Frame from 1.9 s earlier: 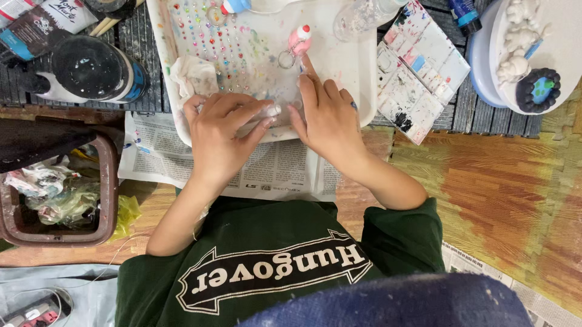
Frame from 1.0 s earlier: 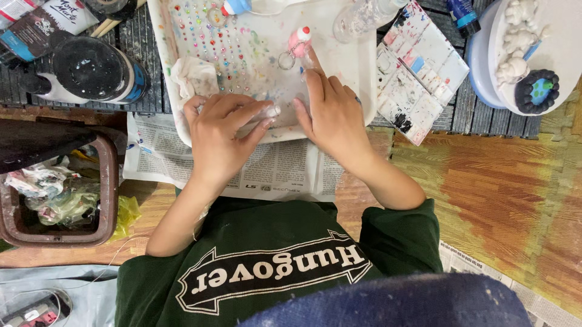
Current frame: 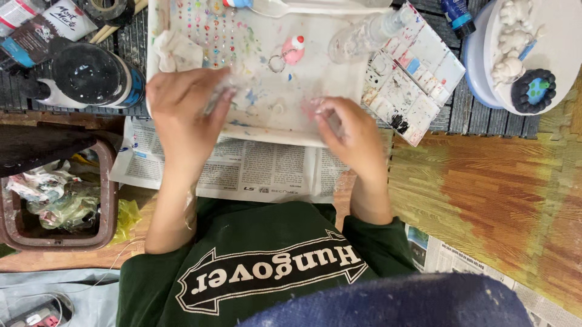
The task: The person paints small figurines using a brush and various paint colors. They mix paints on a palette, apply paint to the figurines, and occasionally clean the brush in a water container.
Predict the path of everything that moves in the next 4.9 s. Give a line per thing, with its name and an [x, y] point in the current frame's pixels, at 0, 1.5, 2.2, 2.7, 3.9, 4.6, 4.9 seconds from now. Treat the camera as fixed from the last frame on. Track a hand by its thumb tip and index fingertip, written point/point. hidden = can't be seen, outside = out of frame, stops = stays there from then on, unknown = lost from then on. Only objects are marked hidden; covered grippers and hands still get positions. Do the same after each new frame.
paint-stained white tray: [259, 56] [240, 55] [252, 55] [241, 56] stops
small white figurine on clear base: [233, 84] [209, 110] [219, 118] [252, 124] [250, 113] [242, 112] [231, 101]
left hand: [229, 94]/[224, 77] [221, 113]/[211, 101] [232, 124]/[219, 111] [250, 137]/[245, 117] [248, 123]/[247, 120] [247, 108]/[261, 105] [238, 104]/[247, 95]
right hand: [320, 118]/[322, 110] [291, 163]/[292, 156] [285, 121]/[287, 104] [265, 125]/[266, 112] [259, 109]/[256, 97] [236, 140]/[252, 89] [239, 156]/[246, 79]

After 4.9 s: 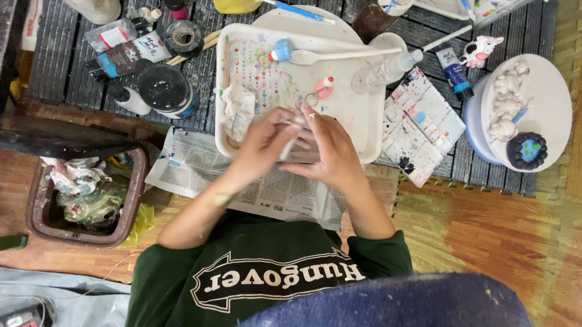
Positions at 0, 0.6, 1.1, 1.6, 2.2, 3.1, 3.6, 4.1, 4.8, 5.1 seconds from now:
small white figurine on clear base: [296, 123] [158, 26] [154, 17] stops
blue sculpting tool with white tips: [298, 11] [288, 16] outside [278, 38] [280, 71] [268, 93] [242, 102] [288, 114] [361, 158] [344, 151]
white paste jar with black and blue label: [171, 94] [171, 94] [171, 94] [172, 101] [167, 103] [167, 103] [174, 100] [250, 157] [274, 202] [288, 200]
large black jar lid: [164, 87] [164, 87] [164, 87] [168, 94] [164, 96] [164, 96] [183, 104] [266, 142] [303, 182] [311, 178]
left hand: [296, 127]/[303, 123] [164, 39]/[147, 31] [195, 123]/[143, 77] [199, 113]/[147, 74] [204, 113]/[162, 79] [207, 111]/[160, 74] [207, 111]/[147, 92] [266, 169]/[241, 123] [258, 197]/[299, 193] [282, 212]/[300, 180]
right hand: [283, 170]/[307, 110] [297, 26]/[294, 13] outside [290, 48]/[282, 57] [292, 69]/[284, 84] [286, 95]/[278, 100] [219, 143]/[238, 87] [249, 156]/[282, 123] [324, 212]/[323, 165] [314, 207]/[323, 163]

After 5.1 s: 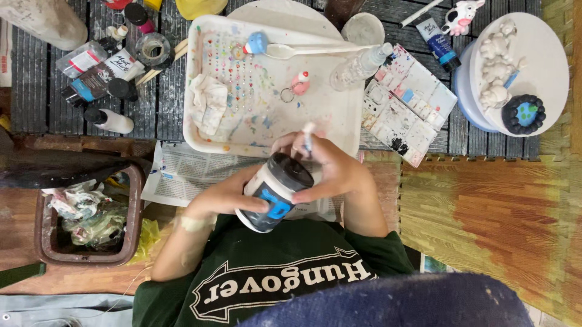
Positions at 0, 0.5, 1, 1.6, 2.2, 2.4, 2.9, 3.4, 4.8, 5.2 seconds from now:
blue sculpting tool with white tips: [307, 141] [314, 119] [353, 181] [281, 182] [278, 174] [300, 164] [407, 167] [432, 158] [455, 115] [450, 99]
white paste jar with black and blue label: [271, 197] [232, 182] [235, 163] [246, 163] [248, 163] [249, 157] [281, 154] [313, 166] [292, 161] [291, 160]
large black jar lid: [291, 172] [301, 132] [309, 133] stops
left hand: [265, 210]/[283, 175] [251, 194]/[223, 153] [245, 163]/[218, 137] [251, 162]/[234, 141] [251, 160]/[243, 140] [254, 159]/[239, 134] [279, 162]/[278, 132] [320, 173]/[312, 140] [308, 176]/[286, 134] [307, 176]/[284, 134]
right hand: [294, 201]/[295, 155] [294, 148]/[318, 110] [359, 172]/[348, 157] [271, 193]/[286, 183] [269, 176]/[281, 170] [301, 164]/[311, 161] [427, 163]/[428, 164] [441, 161]/[445, 161] [466, 124]/[468, 125] [461, 106]/[462, 110]

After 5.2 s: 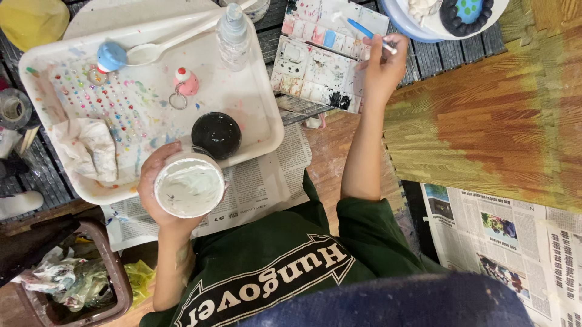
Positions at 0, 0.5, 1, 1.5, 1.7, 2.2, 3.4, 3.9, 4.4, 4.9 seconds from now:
blue sculpting tool with white tips: [366, 32] [373, 34] [369, 60] [256, 157] [253, 158] [284, 124] [253, 137] [241, 151] [268, 127] [183, 112]
white paste jar with black and blue label: [189, 184] [191, 183] [194, 170] [178, 169] [168, 170] [138, 174] [165, 169] [165, 169] [161, 172] [125, 182]
left hand: [226, 187]/[157, 166] [225, 185]/[160, 165] [223, 180]/[173, 148] [197, 180]/[125, 158] [175, 179]/[106, 162] [153, 184]/[62, 176] [162, 187]/[103, 165] [161, 186]/[106, 164] [156, 191]/[100, 170] [134, 197]/[48, 185]
right hand: [379, 36]/[383, 39] [379, 48]/[382, 48] [395, 75]/[384, 80] [289, 158]/[294, 153] [285, 160]/[290, 154] [303, 133]/[313, 125] [279, 123]/[280, 124] [265, 141]/[274, 134] [302, 127]/[295, 123] [208, 168]/[183, 144]

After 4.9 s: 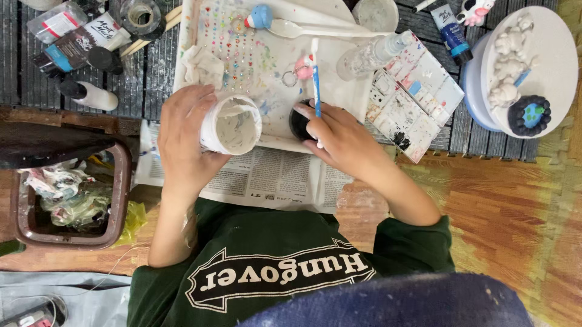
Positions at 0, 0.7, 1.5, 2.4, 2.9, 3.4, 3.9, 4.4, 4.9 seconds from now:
blue sculpting tool with white tips: [316, 91] [303, 65] [282, 110] [249, 81] [292, 11] outside outside outside outside
white paste jar with black and blue label: [229, 124] [235, 123] [259, 184] [230, 158] [125, 118] [146, 94] [139, 99] stops
large black jar lid: [307, 121] [267, 121] [283, 171] [252, 147] [110, 104] [143, 85] [134, 92] stops
left hand: [241, 140]/[214, 97] [259, 148]/[228, 91] [255, 201]/[284, 150] [254, 187]/[247, 110] [169, 128]/[115, 90] [178, 103]/[111, 58] [121, 29]/[113, 16] [149, 47]/[120, 1] [108, 64]/[105, 27]
right hand: [305, 146]/[304, 117] [265, 160]/[295, 128] [302, 203]/[315, 158] [233, 165]/[261, 130] [274, 81]/[262, 93] outside outside outside outside

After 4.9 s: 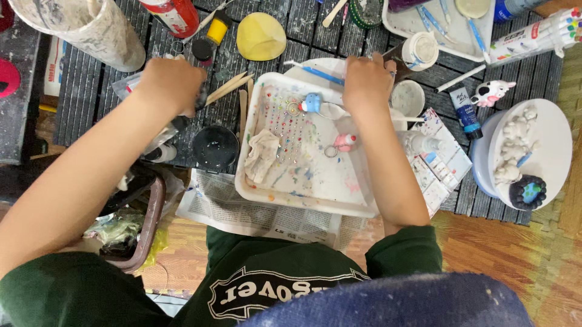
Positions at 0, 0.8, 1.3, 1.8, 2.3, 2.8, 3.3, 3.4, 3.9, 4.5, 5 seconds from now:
blue sculpting tool with white tips: [322, 74] [329, 83] [329, 83] [329, 83] [329, 83] [329, 83] [329, 83] [329, 83] [329, 83] [329, 83] hidden
wooden sculpting stick: [226, 87] [228, 79] [223, 48] [299, 31] [275, 110] [336, 180] [367, 205] [369, 205] [374, 205] [379, 205] [420, 217]
small pink paint pot: [206, 60] hidden hidden [197, 61] [244, 110] [304, 171] [323, 198] [327, 200] [336, 210] [335, 209] [338, 203]
small black paint pot cap: [202, 49] [202, 49] [199, 49] [197, 49] [252, 121] [319, 167] [350, 211] [354, 209] [364, 213] [370, 194] [374, 196]
left hand: [189, 112]/[193, 85] [212, 83]/[210, 79] [225, 66]/[214, 50] [193, 65]/[180, 31] [251, 142]/[248, 109] [312, 184]/[305, 162] [334, 211]/[331, 209] [339, 216]/[335, 207] [345, 222]/[342, 225] [342, 222]/[352, 204] [339, 211]/[349, 195]
right hand: [356, 83]/[353, 70] [324, 77]/[325, 60] [265, 72]/[275, 40] outside/[342, 1] [243, 118]/[257, 101] [309, 179]/[326, 164] [353, 216]/[341, 195] [354, 226]/[350, 193] [369, 218]/[362, 219] [364, 204]/[366, 181] [443, 230]/[448, 227]

